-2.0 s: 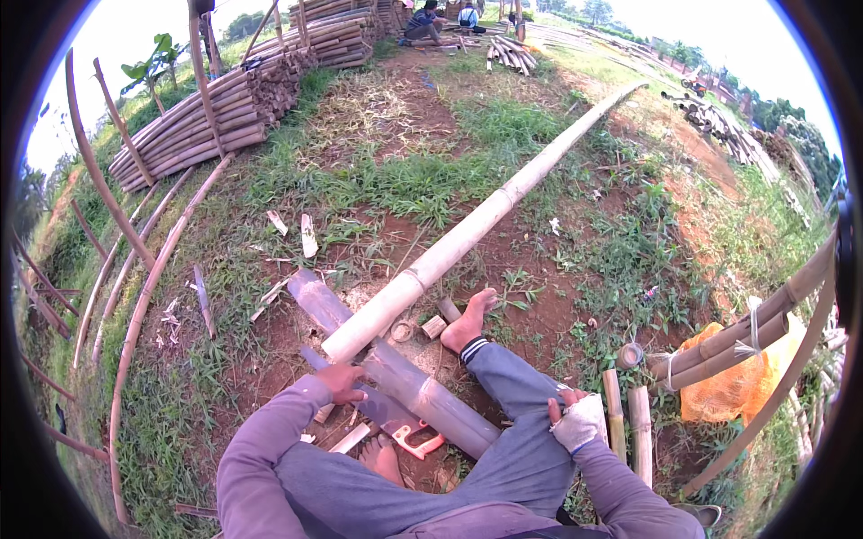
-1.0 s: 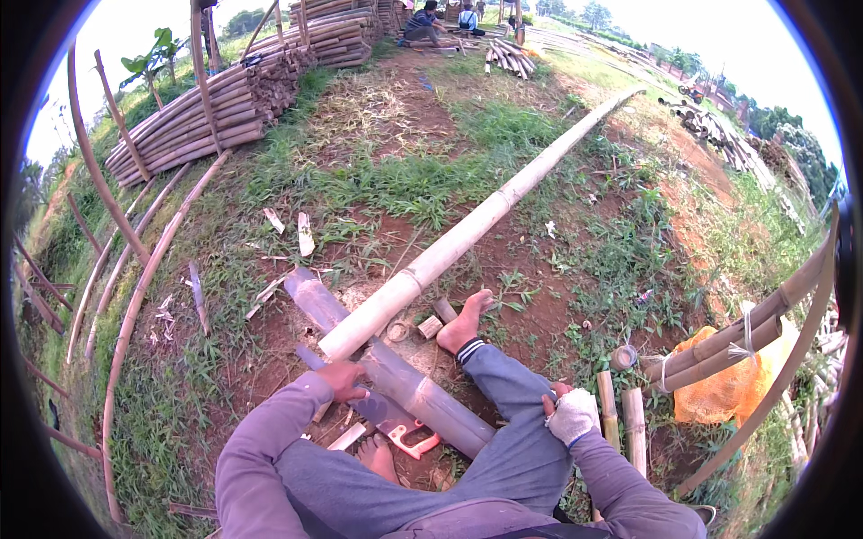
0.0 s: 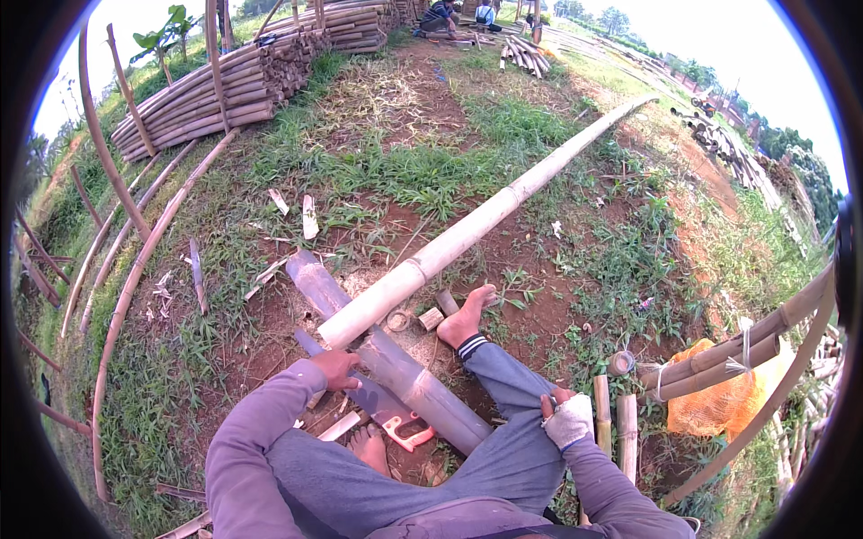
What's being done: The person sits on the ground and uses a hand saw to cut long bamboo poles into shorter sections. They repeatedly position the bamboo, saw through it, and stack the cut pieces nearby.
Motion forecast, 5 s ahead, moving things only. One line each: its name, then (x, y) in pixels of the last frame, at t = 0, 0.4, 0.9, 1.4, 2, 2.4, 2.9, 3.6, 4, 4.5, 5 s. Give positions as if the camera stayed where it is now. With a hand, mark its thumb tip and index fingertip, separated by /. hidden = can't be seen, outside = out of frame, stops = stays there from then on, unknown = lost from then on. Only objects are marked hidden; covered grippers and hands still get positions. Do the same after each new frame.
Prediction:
long pale bamboo pole: (475, 226) (475, 226) (475, 226) (477, 224) (479, 223) (480, 220) (492, 218) (430, 279) (381, 292) (334, 297) (358, 314)
left hand: (360, 386)/(357, 366) (364, 387)/(363, 367) (360, 387)/(357, 366) (352, 355)/(344, 333) (381, 337)/(365, 296) (380, 330)/(364, 291) (366, 347)/(355, 305) (217, 471)/(203, 426) (325, 373)/(318, 320) (209, 432)/(206, 391) (236, 458)/(222, 418)
right hand: (544, 401)/(553, 395) (544, 404)/(557, 390) (550, 399)/(559, 397) (565, 408)/(568, 404) (561, 395)/(569, 392) (557, 395)/(566, 392) (559, 394)/(566, 391) (421, 279)/(418, 280) (264, 398)/(250, 407) (445, 392)/(449, 386) (456, 412)/(461, 395)

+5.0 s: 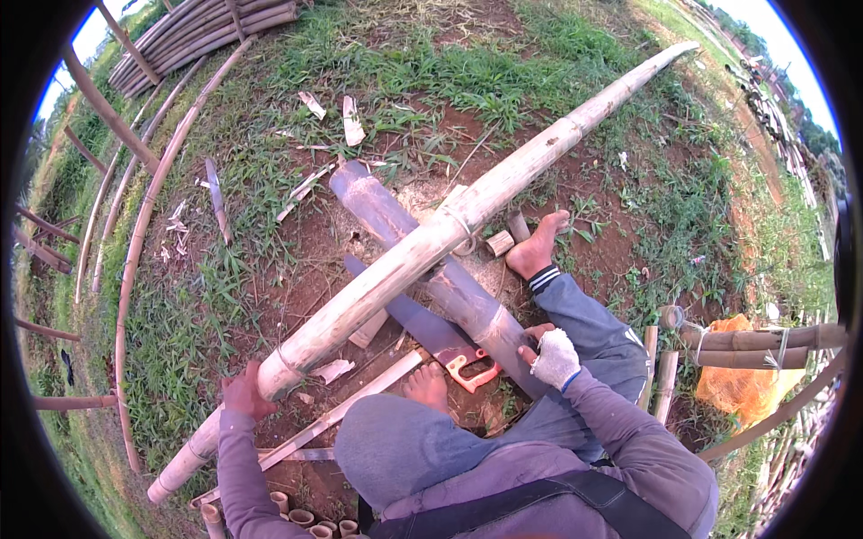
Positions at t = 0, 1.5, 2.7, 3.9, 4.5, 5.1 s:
thin bamboo measuring stick: (328, 419) (269, 473) (213, 417) (269, 252) (271, 323) (273, 403)
left hand: (277, 410)/(258, 365) (323, 409)/(311, 404) (384, 362)/(356, 342) (245, 392)/(259, 371) (272, 363)/(291, 348) (367, 373)/(341, 357)
right hand: (523, 353)/(529, 334) (506, 355)/(516, 334) (424, 328)/(424, 314) (509, 304)/(514, 290) (494, 334)/(502, 314) (469, 351)/(477, 320)

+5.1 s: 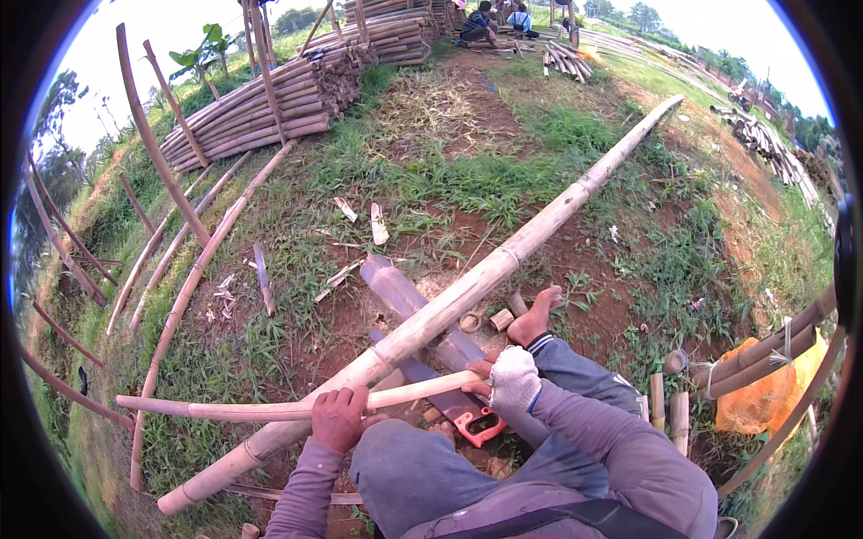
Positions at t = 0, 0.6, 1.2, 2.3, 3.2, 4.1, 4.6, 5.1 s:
thin bamboo measuring stick: (299, 411) (314, 410) (300, 407) (328, 440) (334, 436) (412, 399) (421, 390) (337, 440)
left hand: (381, 413)/(361, 399) (339, 427)/(313, 408) (329, 415)/(307, 396) (359, 432)/(350, 427) (382, 419)/(373, 402) (445, 398)/(444, 365) (433, 410)/(432, 377) (384, 411)/(373, 389)
right hand: (466, 394)/(473, 370) (545, 370)/(559, 349) (564, 383)/(578, 364) stops

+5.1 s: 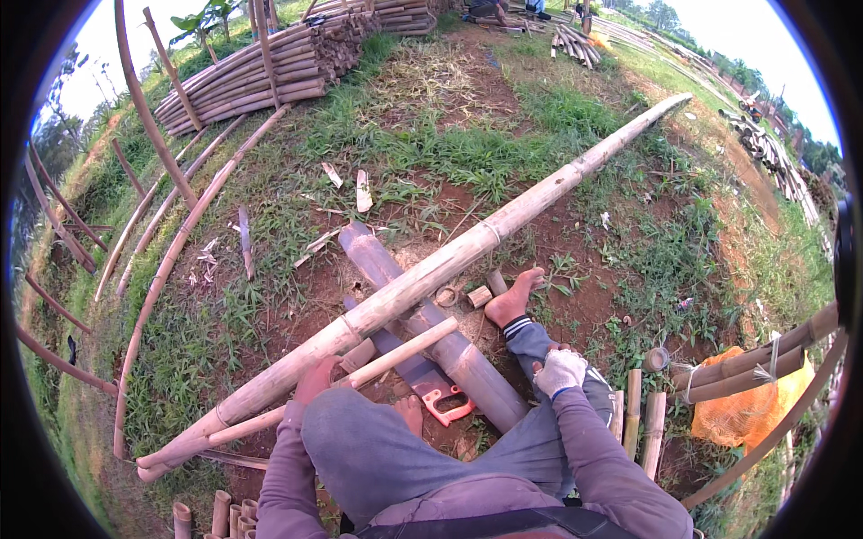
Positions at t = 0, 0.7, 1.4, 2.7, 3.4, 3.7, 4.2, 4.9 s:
long pale bamboo pole: (425, 279) (425, 279) (425, 279) (425, 279) (425, 279) (425, 279) (425, 279) (389, 303)
thin bamboo measuring stick: (303, 408) (308, 407) (276, 412) (245, 411) (216, 434) (215, 420) (249, 383) (262, 382)
left hand: (351, 382)/(342, 358) (340, 400)/(331, 395) (309, 418)/(302, 398) (273, 419)/(265, 399) (265, 422)/(258, 403) (270, 404)/(260, 386) (324, 349)/(313, 329) (324, 349)/(321, 330)
right hand: (538, 368)/(555, 351) (449, 375)/(452, 334) (424, 384)/(421, 358) (378, 374)/(375, 353) (358, 360)/(347, 348) (359, 334)/(349, 321) (351, 328)/(347, 313) (450, 429)/(444, 413)

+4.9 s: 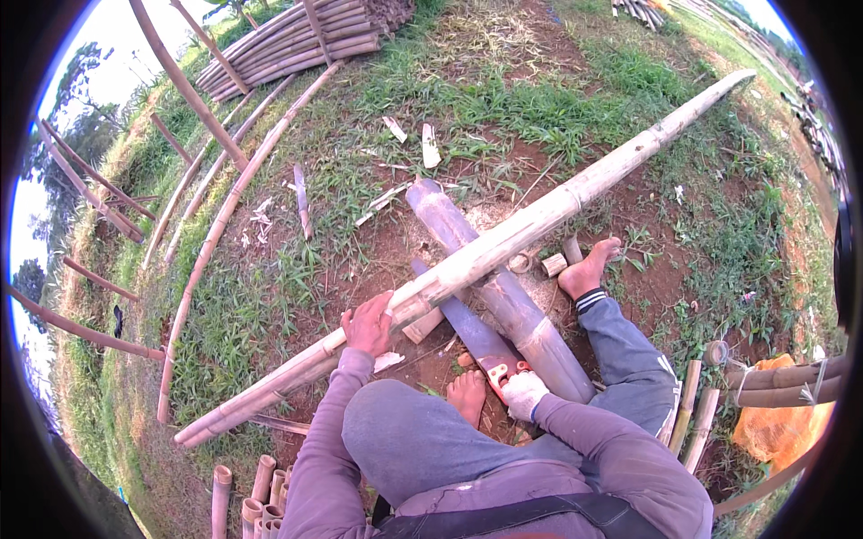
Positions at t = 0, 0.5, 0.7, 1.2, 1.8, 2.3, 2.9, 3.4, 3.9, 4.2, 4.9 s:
long pale bamboo pole: (465, 265) (492, 249) (478, 261) (463, 265) (458, 272) (461, 271) (486, 261) (449, 275) (437, 286) stops
thin bamboo measuring stick: (324, 348) (340, 342) (330, 349) (327, 351) (327, 350) (327, 349) (316, 412) (283, 433) stops
hand saw with orange handle: (480, 338) (553, 400) (584, 377) (477, 325) (474, 323) (480, 329) (482, 312) (435, 312) (423, 320) (432, 341) (407, 310)
left hand: (394, 313)/(392, 293) (406, 301)/(403, 284) (411, 294)/(408, 283) (410, 294)/(406, 280) (408, 296)/(405, 282) (411, 298)/(406, 282) (415, 378)/(412, 354) (368, 355)/(352, 315) (372, 353)/(361, 313) (374, 352)/(359, 316) (376, 351)/(365, 311)
right hand: (514, 404)/(510, 386) (574, 432)/(582, 420) (639, 421)/(644, 408) (505, 371)/(511, 358) (503, 372)/(509, 362) (510, 382)/(518, 373) (470, 341)/(487, 323) (476, 340)/(490, 308) (493, 355)/(507, 326) (508, 372)/(516, 344) (480, 321)/(491, 298)

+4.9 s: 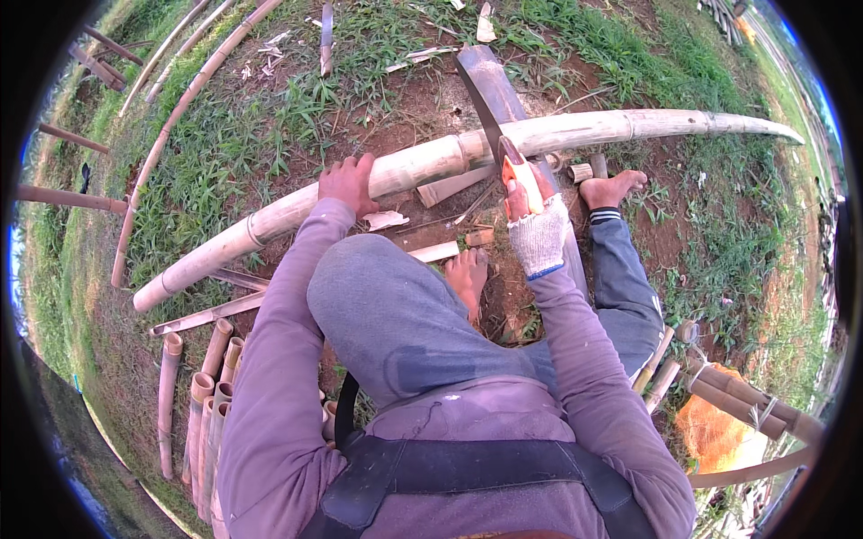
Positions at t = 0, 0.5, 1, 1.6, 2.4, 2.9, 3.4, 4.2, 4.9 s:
hand saw with orange handle: (499, 141) (505, 139) (506, 165) (498, 136) (525, 217) (535, 238) (536, 247) (494, 129) (500, 160)
right hand: (517, 195)/(530, 176) (518, 192)/(529, 172) (529, 236)/(542, 213) (512, 185)/(523, 169) (547, 273)/(555, 269) (558, 308)/(566, 303) (559, 316)/(566, 314) (510, 169)/(518, 171) (520, 212)/(526, 213)

